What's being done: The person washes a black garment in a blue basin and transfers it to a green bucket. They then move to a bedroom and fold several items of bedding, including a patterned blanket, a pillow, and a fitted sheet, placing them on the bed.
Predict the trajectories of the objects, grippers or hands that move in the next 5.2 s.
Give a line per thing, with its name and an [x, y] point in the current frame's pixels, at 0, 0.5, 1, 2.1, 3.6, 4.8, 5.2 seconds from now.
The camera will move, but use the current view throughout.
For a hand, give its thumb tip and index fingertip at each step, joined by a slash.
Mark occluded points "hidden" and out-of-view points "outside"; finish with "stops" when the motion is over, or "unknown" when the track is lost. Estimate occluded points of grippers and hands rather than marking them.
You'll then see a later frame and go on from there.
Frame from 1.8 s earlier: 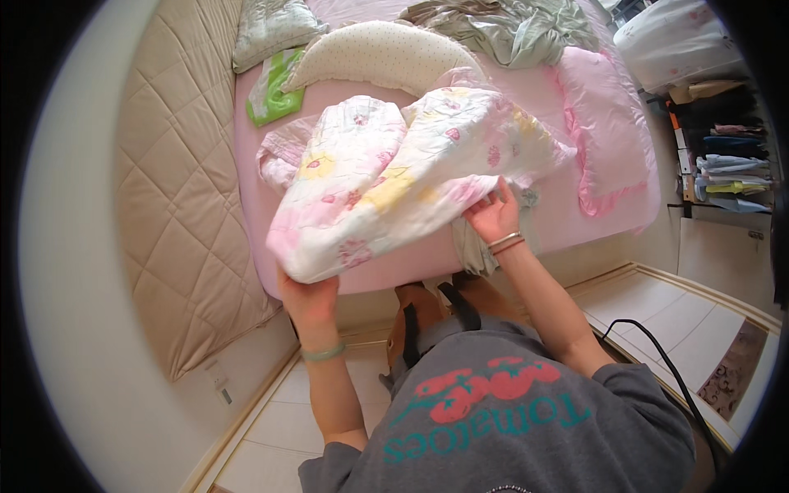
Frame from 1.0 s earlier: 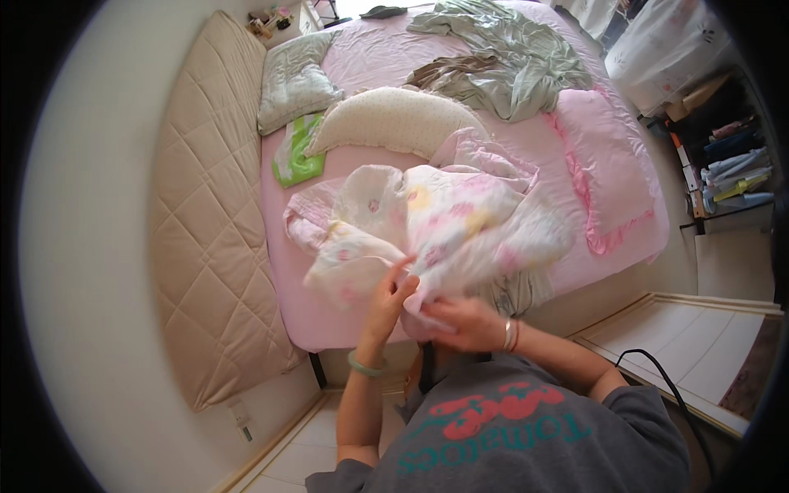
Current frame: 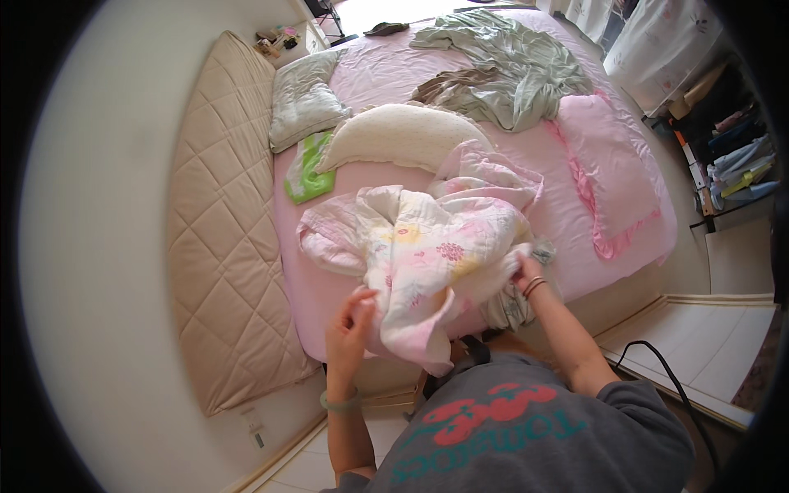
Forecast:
white and pink floral quilt: [425, 246] [412, 239] [423, 243] [458, 234] [566, 345] [618, 199] [513, 233]
left hand: [372, 311]/[375, 301] [498, 315]/[513, 302] [417, 276]/[403, 255] [490, 287]/[483, 247] [538, 268]/[538, 265] [175, 87]/[171, 72] [388, 334]/[387, 328]
right hand: [514, 251]/[512, 251] [474, 256]/[464, 256] [479, 305]/[470, 288] [512, 278]/[507, 261] unknown

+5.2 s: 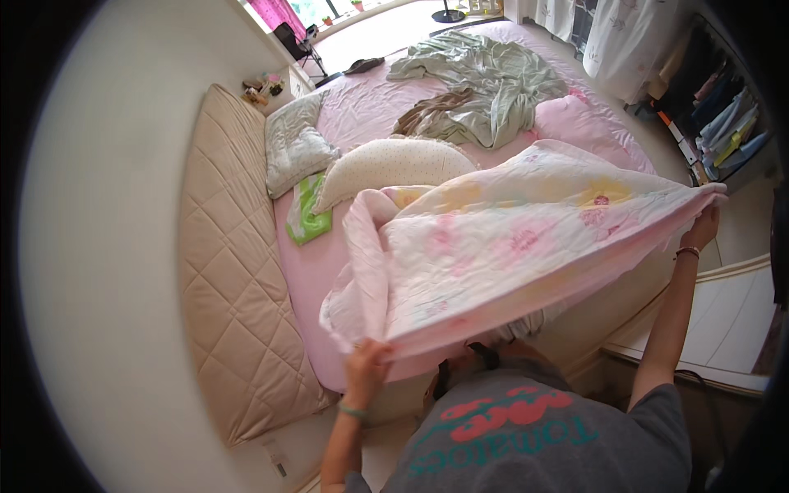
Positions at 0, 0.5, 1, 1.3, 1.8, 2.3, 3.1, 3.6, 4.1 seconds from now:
white and pink floral quilt: [493, 246] [449, 270] [346, 261] [361, 295] [318, 291] [302, 216] [314, 239] [277, 233] [275, 215]
left hand: [389, 354]/[387, 349] [417, 375]/[416, 371] [364, 394]/[370, 384] [201, 356]/[210, 335] [88, 342]/[77, 318] [78, 354]/[85, 337] [137, 298]/[155, 288] [66, 297]/[70, 281] [55, 293]/[59, 278]
right hand: [710, 196]/[711, 190] [615, 122]/[608, 120] [303, 168]/[287, 150] [497, 214]/[494, 212] [483, 223]/[472, 238] outside [550, 39]/[530, 30] unknown

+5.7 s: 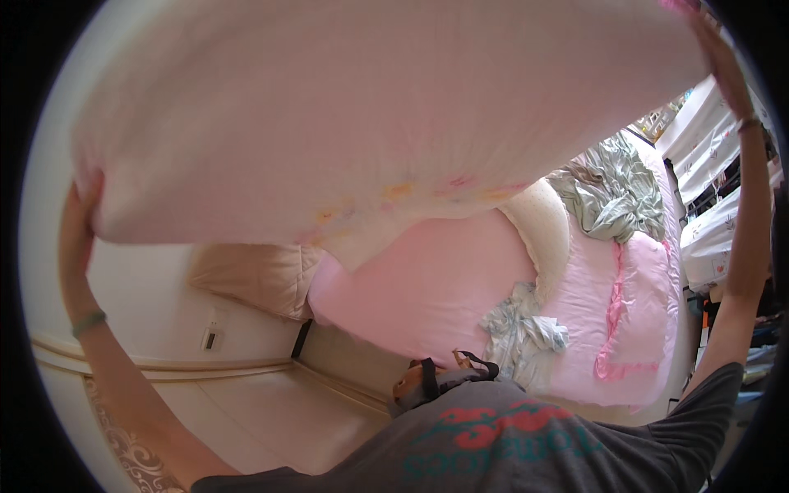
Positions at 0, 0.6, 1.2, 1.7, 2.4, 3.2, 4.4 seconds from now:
white and pink floral quilt: [382, 117] [482, 329] [447, 312] [441, 289] [451, 259] [450, 253] [438, 255]
left hand: [88, 161]/[91, 148] [303, 387]/[293, 356] [353, 394]/[352, 381] [396, 268]/[395, 251] [473, 250]/[477, 235] [460, 240]/[459, 234] [490, 265]/[489, 254]

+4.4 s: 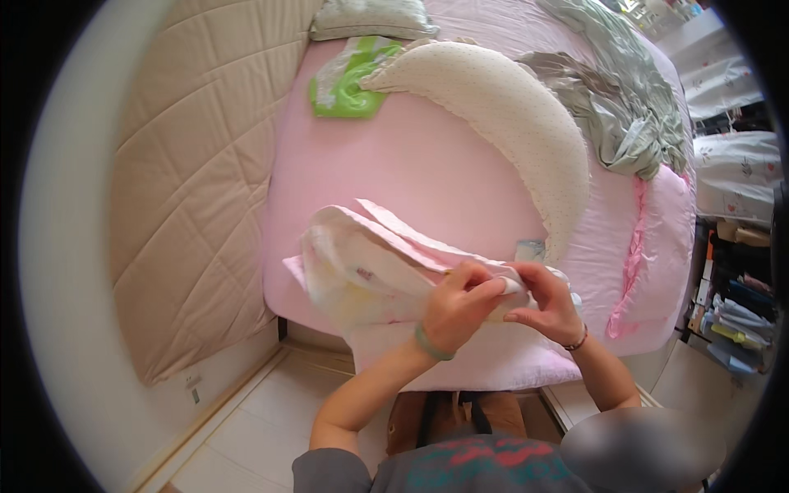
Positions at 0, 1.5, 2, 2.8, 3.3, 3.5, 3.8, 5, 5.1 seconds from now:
white and pink floral quilt: [413, 296] [501, 341] [468, 335] [490, 325] [486, 327] [472, 328] [478, 327] [510, 346] [523, 354]
left hand: [503, 302]/[502, 291] [396, 351]/[395, 337] [430, 361]/[430, 346] [443, 358]/[437, 319] [449, 366]/[445, 355] [443, 373]/[442, 362] [445, 367]/[450, 354] [441, 368]/[433, 356] [436, 382]/[427, 370]
right hand: [510, 299]/[510, 274] [623, 346]/[629, 341] [446, 276]/[460, 272] [468, 363]/[457, 357] [488, 264]/[494, 257] [482, 280]/[490, 275] [478, 323]/[473, 315] [457, 356]/[448, 349] [467, 375]/[457, 357]

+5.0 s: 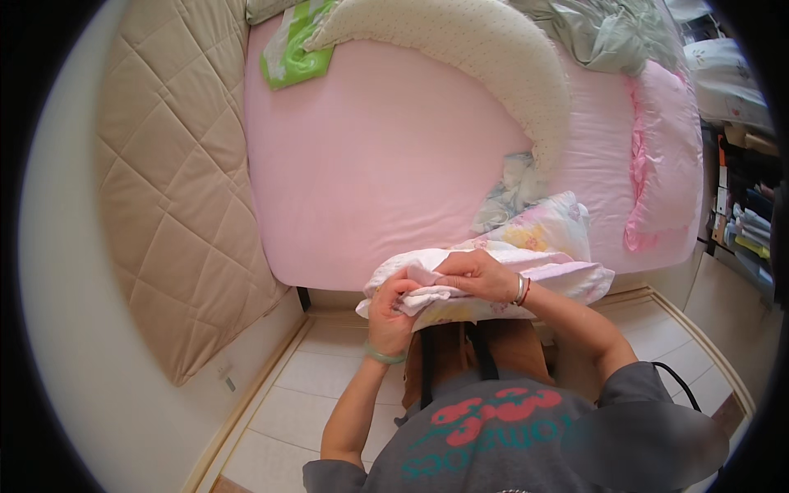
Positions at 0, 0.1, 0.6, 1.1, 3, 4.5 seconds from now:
white and pink floral quilt: [499, 265] [512, 270] [427, 369] [414, 377] [188, 35] [388, 214]
left hand: [429, 299]/[416, 288] [423, 315]/[409, 304] outside unknown
right hand: [442, 284]/[433, 278] [452, 302]/[440, 285] [553, 306]/[564, 260] [537, 318]/[535, 277] unknown

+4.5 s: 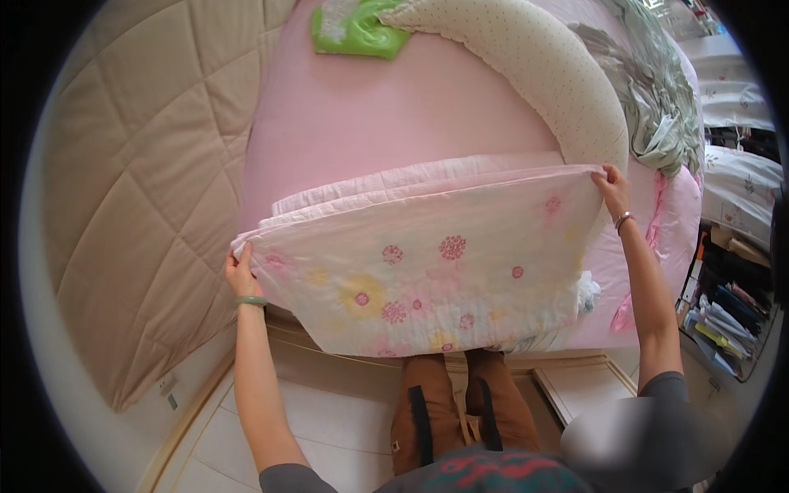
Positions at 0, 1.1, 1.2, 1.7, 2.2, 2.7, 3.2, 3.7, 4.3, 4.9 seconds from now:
white and pink floral quilt: [425, 259] [447, 247] [451, 245] [446, 251] [420, 262] [386, 271] [394, 265] [404, 263] [446, 256] [370, 273]
left hand: [247, 243]/[241, 239] [378, 227]/[371, 201] [396, 239]/[387, 214] [523, 296]/[512, 275] [483, 331]/[485, 314] [430, 355]/[409, 346] [421, 358]/[403, 350] [438, 336]/[431, 320] [454, 335]/[450, 321] [373, 380]/[373, 363]
right hand: [595, 174]/[597, 169] [541, 212]/[548, 188] [561, 235]/[571, 214] [554, 244]/[555, 235] [472, 283]/[489, 236] [432, 223]/[419, 192] [440, 203]/[433, 176] [501, 214]/[502, 207] [522, 221]/[526, 215] [375, 197]/[352, 175]

